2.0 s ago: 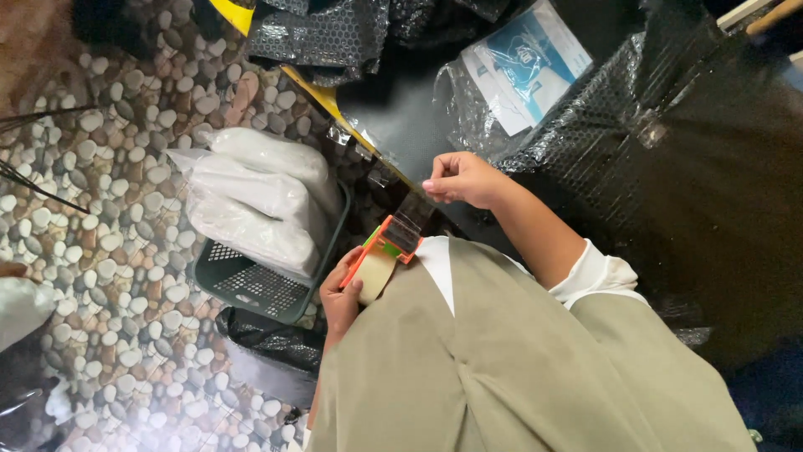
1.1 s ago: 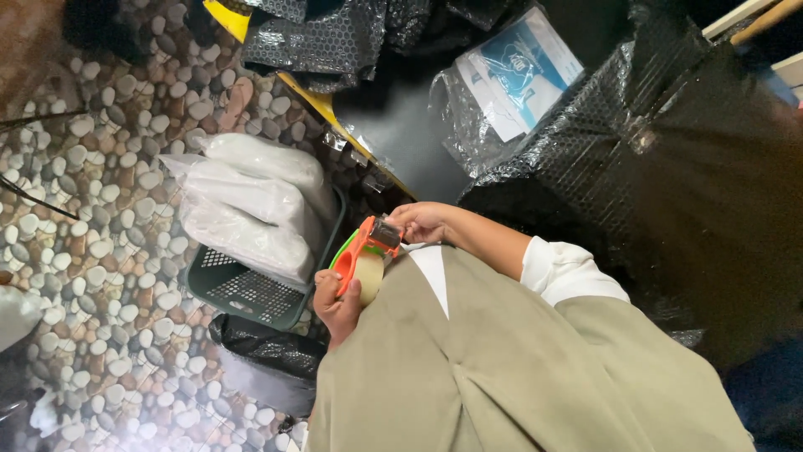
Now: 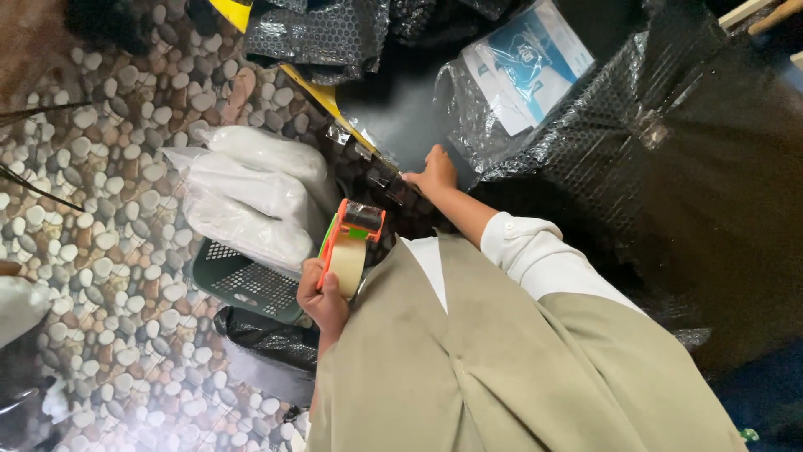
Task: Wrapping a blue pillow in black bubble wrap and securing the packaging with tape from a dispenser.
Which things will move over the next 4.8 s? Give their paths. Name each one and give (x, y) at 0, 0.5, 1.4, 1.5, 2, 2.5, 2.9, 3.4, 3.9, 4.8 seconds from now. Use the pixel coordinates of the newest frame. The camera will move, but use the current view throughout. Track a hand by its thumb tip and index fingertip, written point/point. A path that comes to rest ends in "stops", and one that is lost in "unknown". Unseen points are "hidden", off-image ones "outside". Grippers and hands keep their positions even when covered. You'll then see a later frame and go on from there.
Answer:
orange tape dispenser with tape roll: (350, 246) (358, 235) (380, 240) (380, 237) (382, 242) (387, 249) (387, 243) (389, 247) (394, 251) (363, 251)
clear tape strip: hidden hidden (393, 210) (393, 206) (424, 200) (414, 187) (424, 183) (414, 188) (412, 214) (418, 207)
left hand: (330, 274)/(332, 290) (349, 258)/(344, 275) (379, 262)/(374, 268) (377, 261)/(373, 269) (382, 267)/(376, 273) (383, 273)/(387, 275) (376, 269)/(384, 270) (382, 275)/(387, 263) (381, 284)/(388, 277) (350, 279)/(358, 274)
right hand: (404, 177)/(428, 165) (374, 208)/(377, 196) (399, 213)/(403, 210) (400, 214)/(403, 210) (444, 171)/(450, 172) (423, 163)/(434, 163) (424, 161)/(436, 158) (419, 167)/(429, 165) (404, 207)/(406, 204) (421, 192)/(427, 189)

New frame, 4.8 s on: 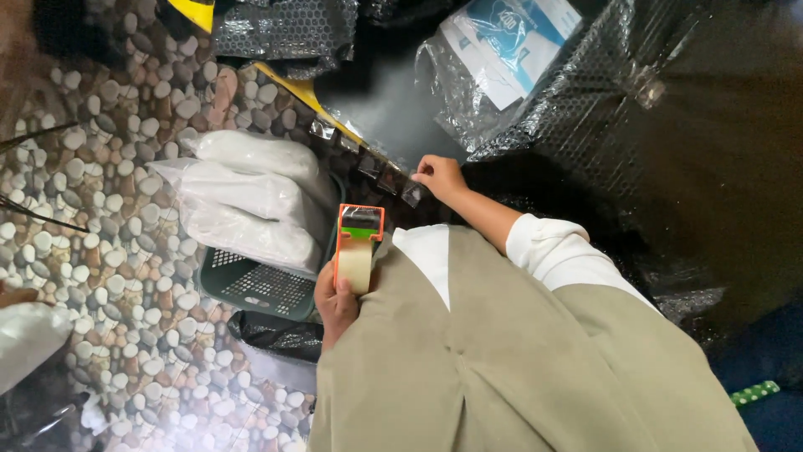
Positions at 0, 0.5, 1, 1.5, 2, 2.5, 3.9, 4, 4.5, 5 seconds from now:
orange tape dispenser with tape roll: (356, 247) (346, 239) (364, 229) (369, 228) (376, 229) (379, 226) (345, 231) (336, 228) (331, 181) (381, 64)
clear tape strip: hidden hidden hidden hidden hidden (400, 195) (431, 210) (433, 208) (442, 194) (469, 223)
left hand: (345, 278)/(355, 271) (332, 271)/(348, 269) (356, 255)/(359, 261) (367, 250)/(360, 264) (366, 241)/(364, 260) (383, 255)/(366, 262) (340, 260)/(342, 264) (331, 256)/(332, 261) (321, 204)/(317, 217) (398, 101)/(381, 89)
right hand: (413, 178)/(419, 174) (415, 168)/(436, 151) (367, 198)/(376, 194) (383, 193)/(391, 190) (386, 207)/(398, 208) (406, 179)/(413, 177) (434, 194)/(440, 191) (437, 192)/(442, 190) (445, 194)/(463, 183) (483, 239)/(485, 235)

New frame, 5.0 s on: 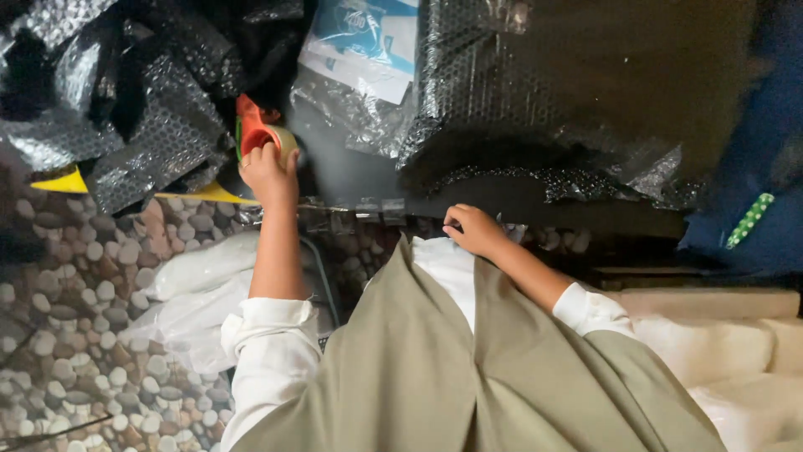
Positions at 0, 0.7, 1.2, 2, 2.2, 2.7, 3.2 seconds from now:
orange tape dispenser with tape roll: (262, 134) (279, 140) stops
black bubble wrap around pillow: (571, 90) (571, 90) (579, 75) (591, 69) (590, 65) (611, 60) (625, 59)
left hand: (299, 155)/(276, 155) (522, 189)/(536, 166) (521, 172)/(522, 154) (522, 172)/(525, 149) (527, 174)/(530, 150) (604, 140)/(615, 135) (596, 139)/(600, 129)
right hand: (447, 230)/(447, 225) (577, 163)/(568, 151) (573, 213)/(564, 152) (613, 139)/(612, 146) (603, 140)/(608, 140) (594, 133)/(611, 121) (639, 125)/(654, 132)

